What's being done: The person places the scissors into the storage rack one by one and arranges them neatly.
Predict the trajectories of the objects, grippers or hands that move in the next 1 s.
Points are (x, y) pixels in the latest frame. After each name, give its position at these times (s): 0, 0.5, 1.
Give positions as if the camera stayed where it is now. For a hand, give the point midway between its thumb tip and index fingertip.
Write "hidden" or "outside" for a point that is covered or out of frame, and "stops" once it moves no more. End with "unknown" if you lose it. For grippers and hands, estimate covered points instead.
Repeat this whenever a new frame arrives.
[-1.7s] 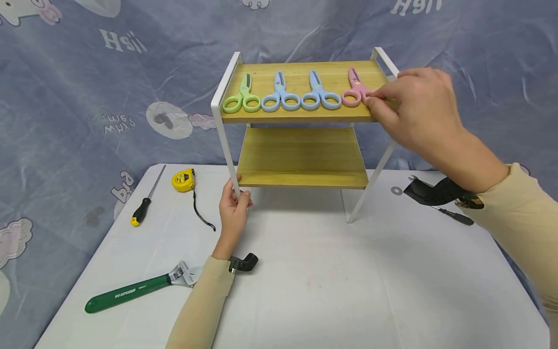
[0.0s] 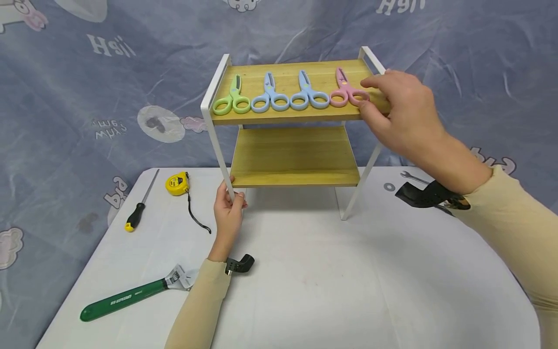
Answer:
right hand: (368, 93) (373, 94) (406, 100)

